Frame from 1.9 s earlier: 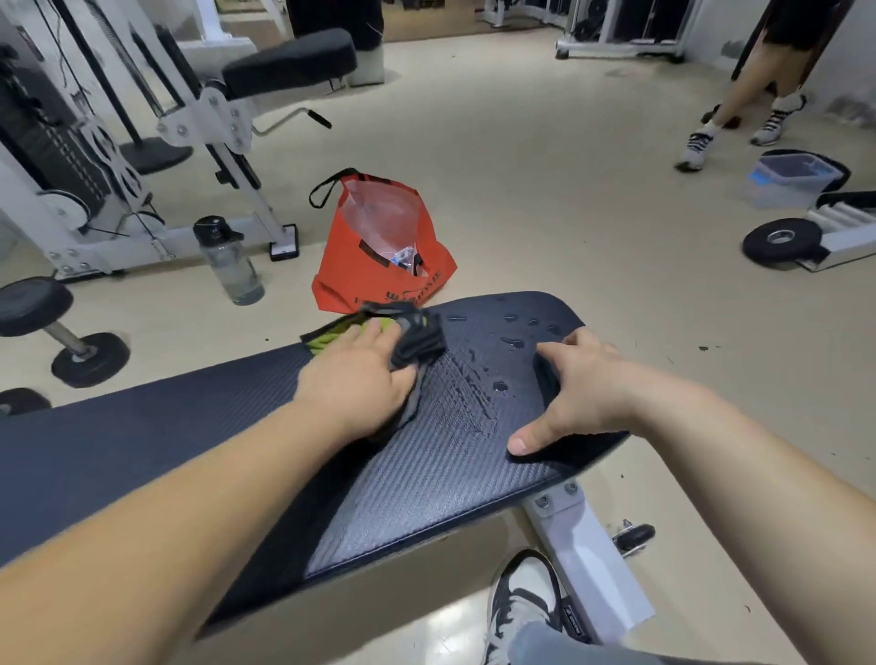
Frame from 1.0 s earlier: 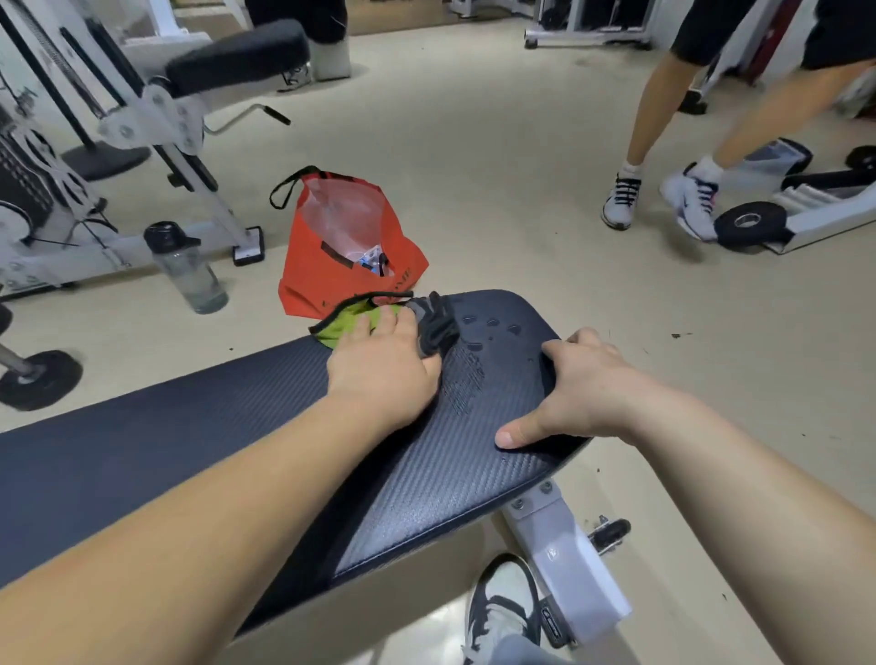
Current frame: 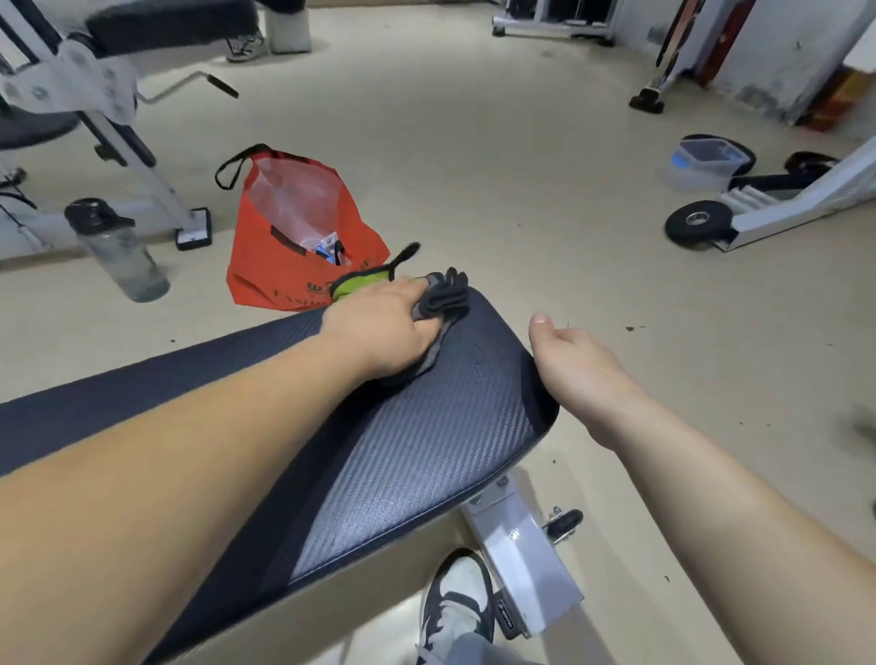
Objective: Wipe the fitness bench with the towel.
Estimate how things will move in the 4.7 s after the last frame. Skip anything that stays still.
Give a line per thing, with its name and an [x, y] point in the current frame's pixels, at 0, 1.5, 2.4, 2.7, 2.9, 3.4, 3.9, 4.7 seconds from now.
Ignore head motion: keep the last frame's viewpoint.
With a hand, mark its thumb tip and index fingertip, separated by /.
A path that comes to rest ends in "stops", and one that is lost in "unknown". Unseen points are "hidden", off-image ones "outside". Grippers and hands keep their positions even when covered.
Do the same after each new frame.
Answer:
grey and green towel: [411, 302] [461, 455] [429, 418] [431, 333] [455, 332] [414, 316] [422, 310] [265, 484]
left hand: [439, 315]/[430, 283] [481, 539]/[495, 462] [415, 407]/[393, 338] [449, 370]/[441, 313] [482, 384]/[494, 331] [433, 363]/[439, 321] [429, 347]/[431, 325] [226, 539]/[264, 489]
right hand: [544, 312]/[546, 364] [463, 326]/[457, 351] [485, 337]/[484, 325] [523, 323]/[522, 361] [545, 299]/[542, 341] [536, 302]/[532, 354] [523, 303]/[533, 350] [303, 360]/[317, 378]

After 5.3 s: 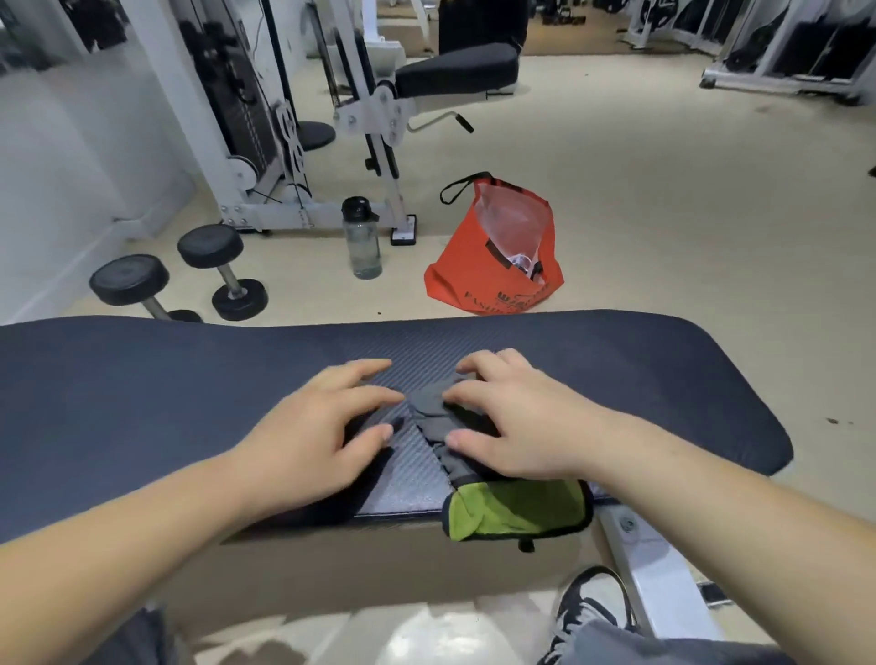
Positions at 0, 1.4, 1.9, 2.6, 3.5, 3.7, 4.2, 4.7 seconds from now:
grey and green towel: [495, 466] [350, 459] [392, 387] [355, 401] [175, 471] [263, 384] [91, 490] [138, 440]
left hand: [390, 429]/[404, 397] [276, 410]/[303, 386] [219, 406]/[251, 386] [150, 405]/[190, 385] [78, 407]/[118, 400] [69, 409]/[111, 399] outside/[5, 453] outside
right hand: [448, 433]/[445, 401] [315, 491]/[333, 418] [338, 380]/[380, 332] [304, 409]/[349, 363] [117, 506]/[161, 428] [210, 381]/[249, 335] [25, 520]/[79, 442] [60, 454]/[113, 389]

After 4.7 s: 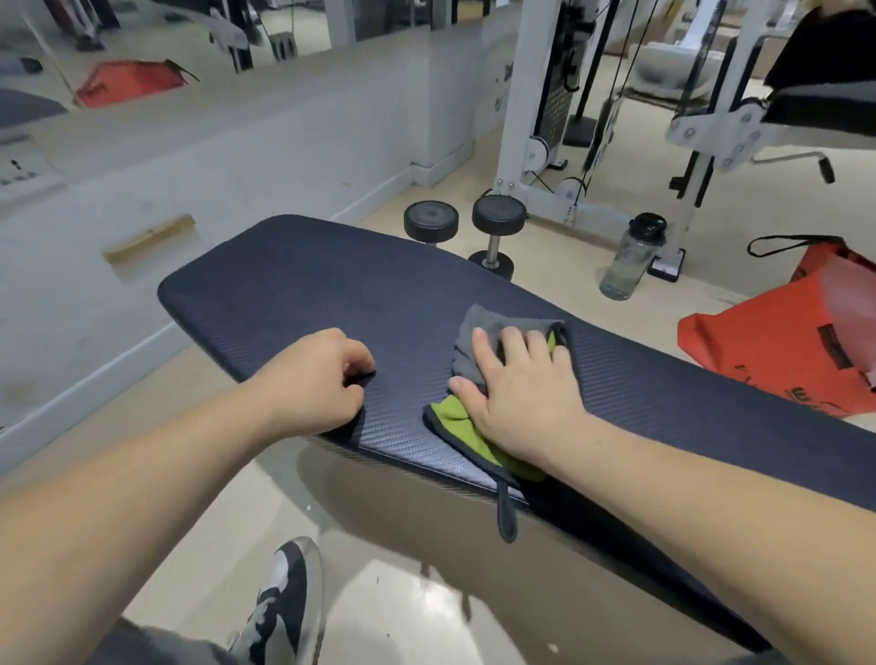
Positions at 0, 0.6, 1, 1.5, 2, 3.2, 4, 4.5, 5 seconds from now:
grey and green towel: [500, 391] [511, 355] [437, 355] [346, 365] [379, 309] [252, 313] [343, 242] [324, 342] [327, 309]
left hand: [353, 384]/[374, 380] [338, 360]/[357, 359] [327, 348]/[348, 340] [264, 349]/[289, 336] [212, 343]/[236, 331] [148, 337]/[162, 317] [190, 332]/[203, 297] [211, 326]/[224, 289] [196, 347]/[222, 313]
right hand: [457, 376]/[485, 333] [476, 338]/[508, 303] [400, 349]/[420, 306] [295, 369]/[338, 330] [343, 299]/[380, 270] [209, 300]/[246, 267] [313, 235]/[346, 220] [295, 340]/[328, 311] [300, 299]/[328, 267]

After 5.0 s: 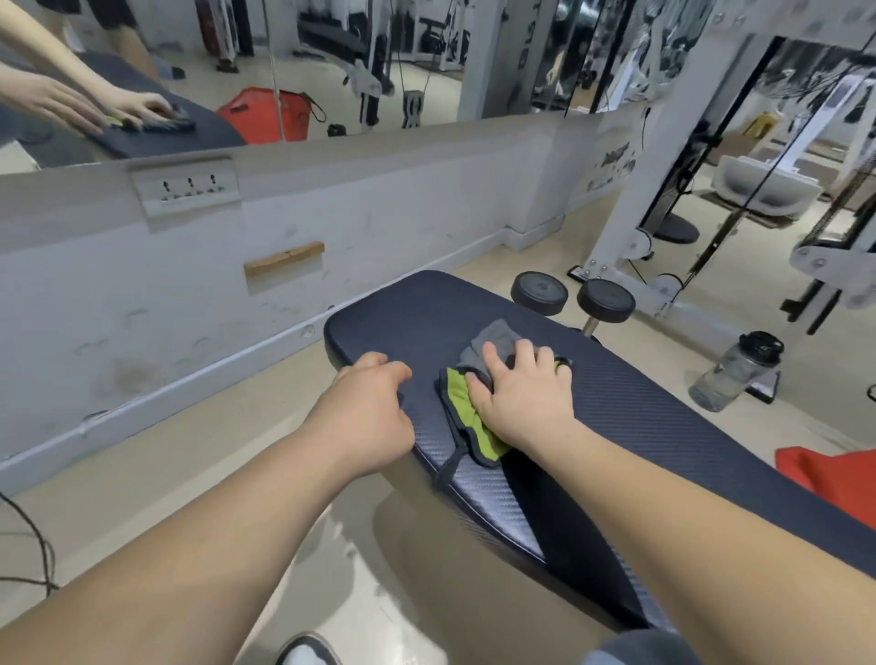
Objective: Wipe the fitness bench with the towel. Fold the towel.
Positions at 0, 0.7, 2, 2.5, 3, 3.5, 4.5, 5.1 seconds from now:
grey and green towel: [490, 387] [523, 540] [358, 317] [442, 273] [614, 352] [861, 528] outside hidden
left hand: [390, 412]/[406, 376] [512, 544]/[487, 512] [358, 301]/[351, 302] [443, 261]/[432, 260] [622, 338]/[607, 343] outside/[848, 504] outside unknown
right hand: [472, 374]/[493, 342] [556, 520]/[554, 527] [454, 303]/[474, 298] [539, 296]/[551, 318] [670, 364]/[651, 363] outside outside unknown

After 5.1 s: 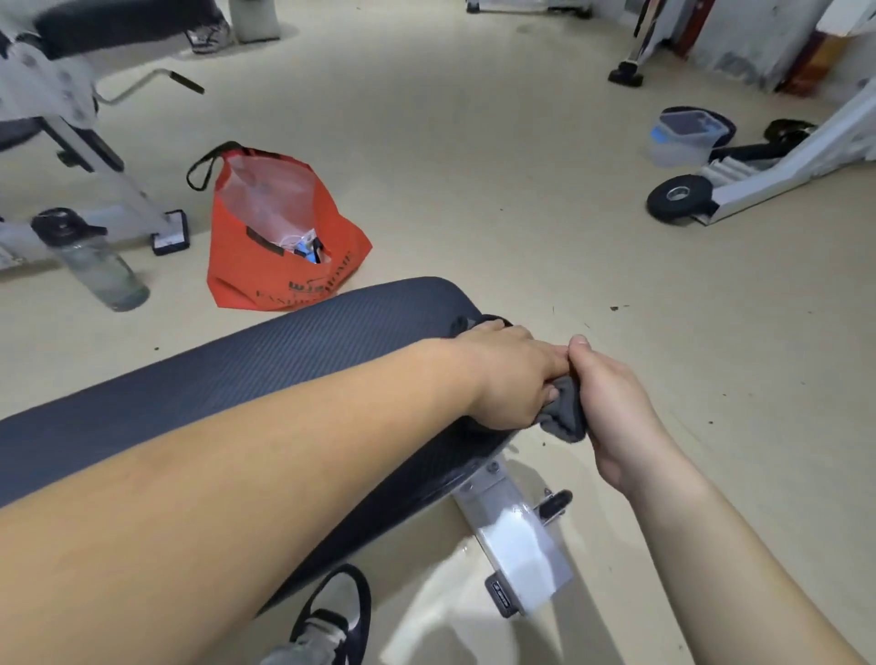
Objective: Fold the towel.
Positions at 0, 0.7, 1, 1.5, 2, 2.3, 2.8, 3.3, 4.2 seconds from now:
grey and green towel: [554, 398] [415, 488] [179, 621] outside hidden hidden hidden outside hidden
left hand: [553, 390]/[559, 380] [200, 594]/[268, 532] outside outside unknown
right hand: [575, 340]/[533, 361] [413, 463]/[461, 500] [170, 593]/[247, 637] outside unknown

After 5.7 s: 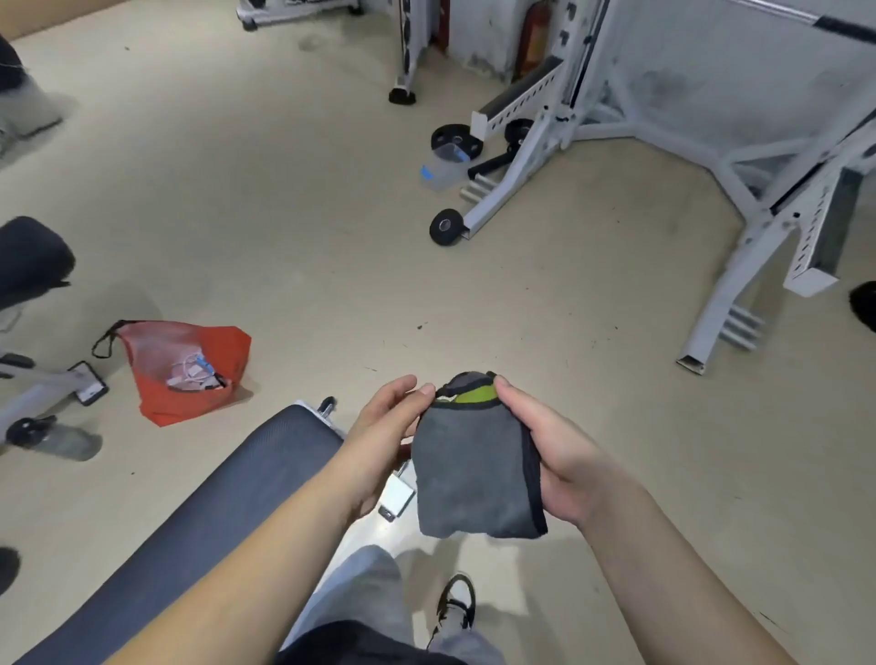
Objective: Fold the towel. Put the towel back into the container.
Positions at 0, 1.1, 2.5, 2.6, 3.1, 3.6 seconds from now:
grey and green towel: [475, 459] [483, 151] outside outside [426, 4] [427, 112]
left hand: [433, 386]/[431, 382] [475, 139]/[470, 142] outside outside outside [423, 105]/[424, 107]
right hand: [499, 379]/[462, 395] [495, 138]/[497, 148] [434, 12]/[428, 23] [440, 9]/[434, 22] [439, 4]/[432, 16] [430, 114]/[434, 118]

